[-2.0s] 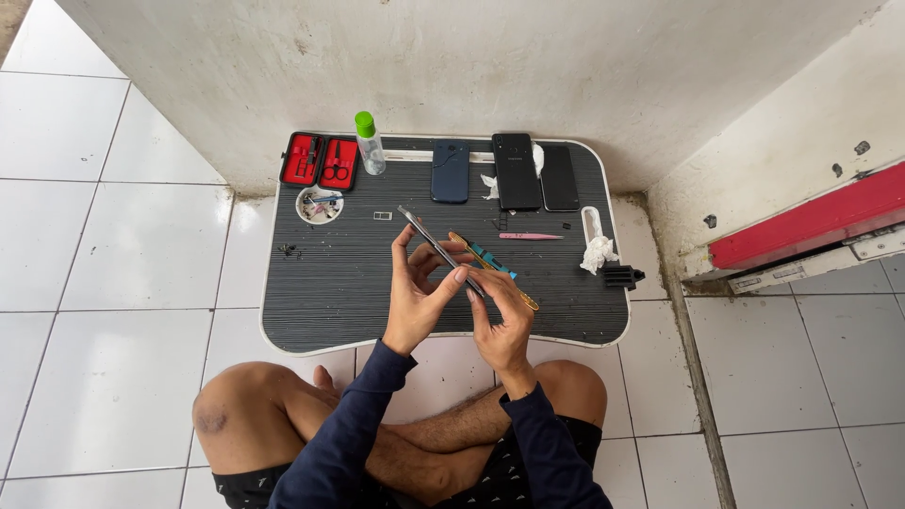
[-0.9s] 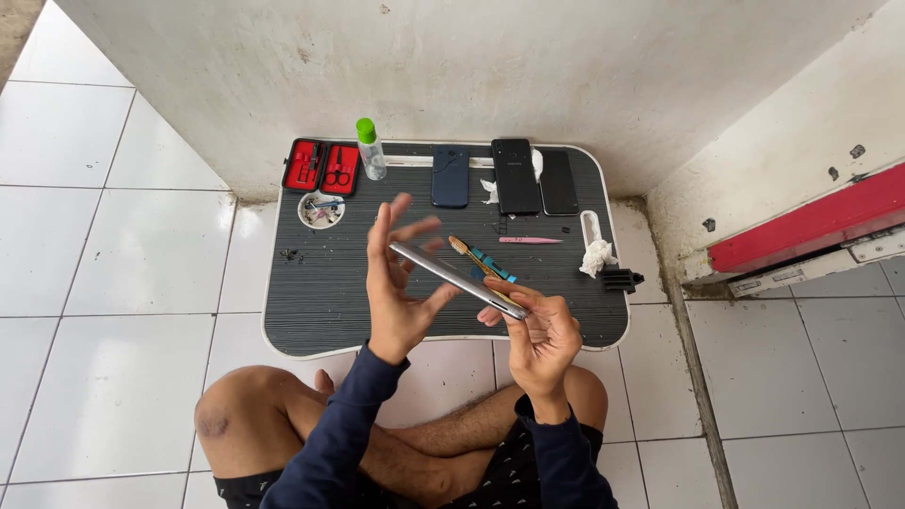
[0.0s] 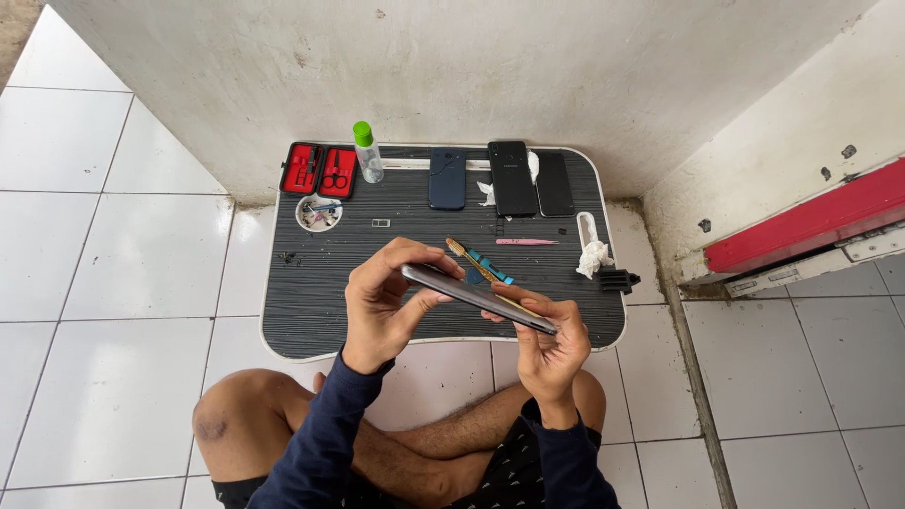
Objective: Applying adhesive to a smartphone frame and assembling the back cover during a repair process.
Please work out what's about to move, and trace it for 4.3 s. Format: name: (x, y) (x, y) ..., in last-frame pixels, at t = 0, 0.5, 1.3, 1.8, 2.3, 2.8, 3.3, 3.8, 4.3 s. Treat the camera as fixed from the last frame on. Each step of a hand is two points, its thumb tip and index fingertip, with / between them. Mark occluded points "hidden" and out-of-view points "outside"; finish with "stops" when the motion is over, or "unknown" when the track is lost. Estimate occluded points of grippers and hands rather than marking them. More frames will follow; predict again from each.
silver smartphone with black screen: (479, 298) (492, 308) (456, 276) (463, 283) (462, 285) (461, 285) (464, 284) (463, 262) (430, 269)
left hand: (453, 286)/(441, 254) (471, 302)/(473, 278) (497, 310)/(437, 203) (483, 316)/(455, 210) (476, 316)/(468, 227) (474, 314)/(468, 233) (468, 310)/(465, 236) (478, 302)/(424, 191) (418, 238)/(407, 232)
right hand: (515, 315)/(522, 310) (510, 311)/(515, 307) (491, 338)/(478, 294) (493, 308)/(484, 288) (501, 310)/(483, 294) (501, 311)/(483, 295) (504, 309)/(485, 290) (485, 276)/(478, 269) (458, 301)/(448, 277)

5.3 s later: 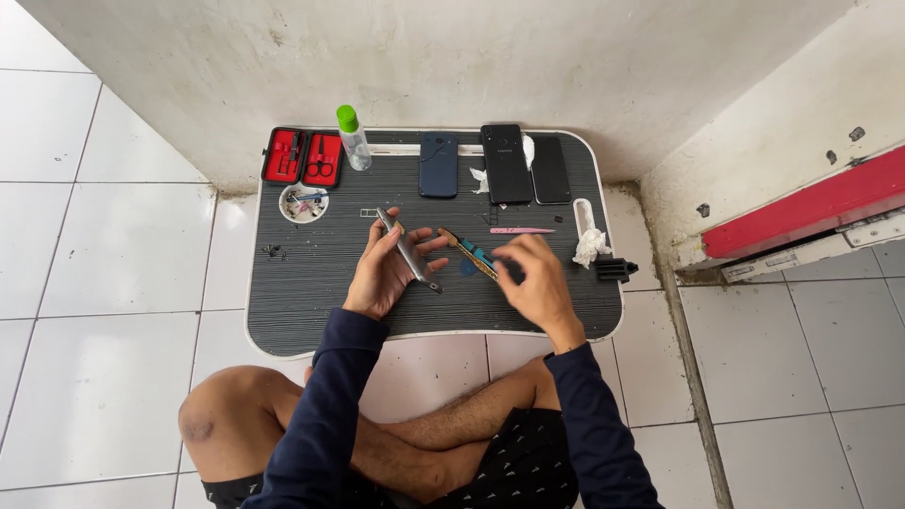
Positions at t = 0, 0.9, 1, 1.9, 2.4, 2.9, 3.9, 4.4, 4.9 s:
small blue pry pick: (468, 266) (469, 320) (468, 320) (458, 314) (457, 283) (450, 256) (453, 250) stops
left hand: (394, 226)/(395, 208) (387, 230)/(395, 206) (387, 229)/(395, 206) (382, 216)/(395, 220) (386, 215)/(397, 230) (393, 216)/(401, 230) (405, 221)/(390, 236) (411, 221)/(386, 233) (413, 222)/(385, 233)
right hand: (498, 265)/(494, 256) (453, 332)/(451, 319) (452, 331)/(452, 319) (448, 321)/(453, 297) (460, 286)/(458, 276) (454, 265)/(453, 263) (459, 256)/(454, 261) stops

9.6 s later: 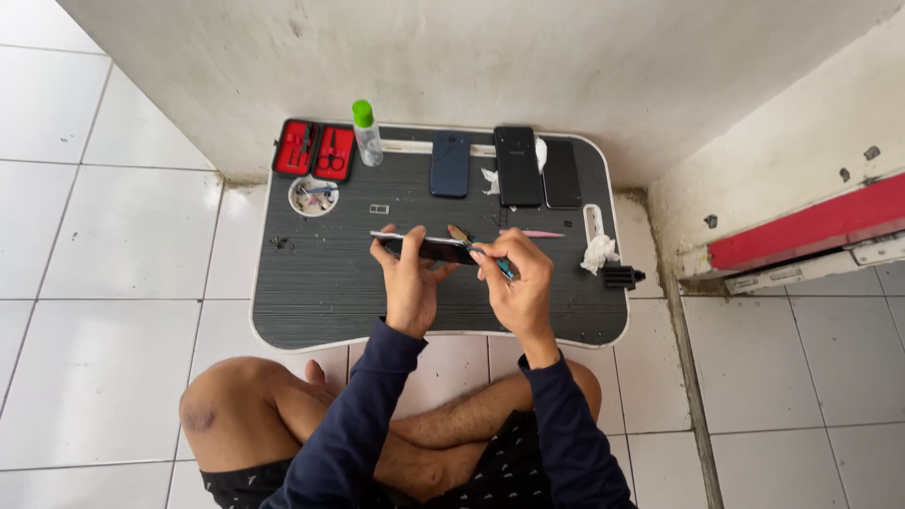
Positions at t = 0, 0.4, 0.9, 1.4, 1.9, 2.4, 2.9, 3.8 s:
small blue pry pick: (471, 250) (470, 253) (468, 250) (476, 261) (475, 292) hidden hidden hidden
left hand: (419, 225)/(390, 227) (418, 228)/(395, 236) (411, 232)/(388, 239) (405, 220)/(410, 230) (403, 216)/(410, 220) (430, 212)/(400, 199) (446, 216)/(403, 191) (453, 227)/(402, 182)
right hand: (474, 245)/(475, 252) (470, 258)/(469, 255) (473, 249)/(470, 259) (475, 264)/(470, 259) (463, 280)/(464, 253) (476, 269)/(469, 257) (477, 276)/(468, 259) (479, 288)/(471, 277)

